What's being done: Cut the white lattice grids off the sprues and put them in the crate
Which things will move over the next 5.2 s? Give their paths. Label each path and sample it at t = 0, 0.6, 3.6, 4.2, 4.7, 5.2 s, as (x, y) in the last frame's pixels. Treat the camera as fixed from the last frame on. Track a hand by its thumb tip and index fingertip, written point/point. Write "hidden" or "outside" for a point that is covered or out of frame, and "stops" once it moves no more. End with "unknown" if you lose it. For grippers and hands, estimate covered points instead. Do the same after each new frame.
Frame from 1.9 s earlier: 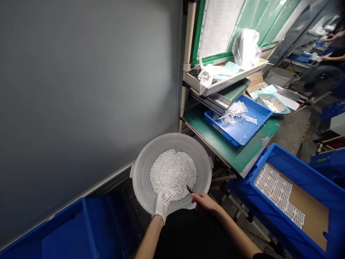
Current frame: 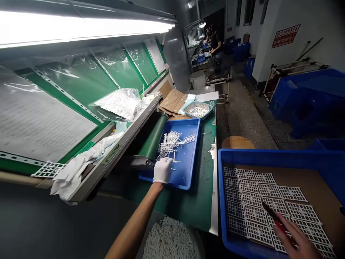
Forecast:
red-handled cutting pliers: (275, 219) outside outside (314, 178) (296, 175) (290, 197)
white lattice grid: (164, 155) outside outside (295, 176) (284, 178) (286, 180)
left hand: (172, 163)/(174, 164) outside outside/(220, 251) (243, 236)/(241, 226) (231, 227)/(232, 223) (172, 167)/(171, 168)
right hand: (273, 228)/(271, 213) outside outside (301, 174)/(306, 177) (292, 177)/(298, 178) (282, 199)/(288, 203)

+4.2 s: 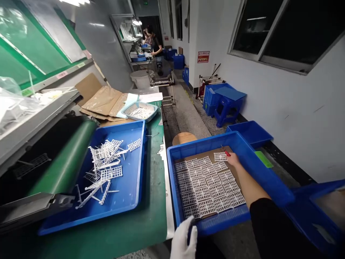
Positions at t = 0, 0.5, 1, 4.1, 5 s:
red-handled cutting pliers: (228, 154) (221, 155) (219, 172) (222, 200) (244, 180)
white lattice grid: (105, 192) (105, 192) (107, 192) (220, 206) (246, 192)
left hand: (194, 227)/(192, 218) (184, 225)/(185, 220) (108, 193)/(107, 196) (188, 245)/(184, 227) (195, 223)/(198, 217)
right hand: (222, 153)/(225, 154) (219, 157)/(222, 157) (216, 177)/(219, 177) (212, 205)/(213, 205) (238, 180)/(243, 178)

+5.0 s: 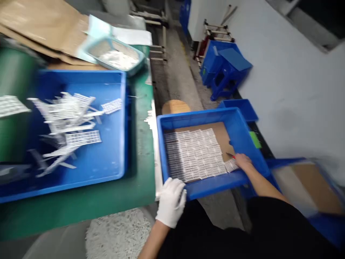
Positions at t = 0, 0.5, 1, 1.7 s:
red-handled cutting pliers: (233, 156) (223, 159) (206, 163) outside
white lattice grid: (11, 106) (50, 119) (71, 121) outside
left hand: (188, 193)/(191, 188) (50, 136)/(40, 131) (20, 128)/(38, 136) unknown

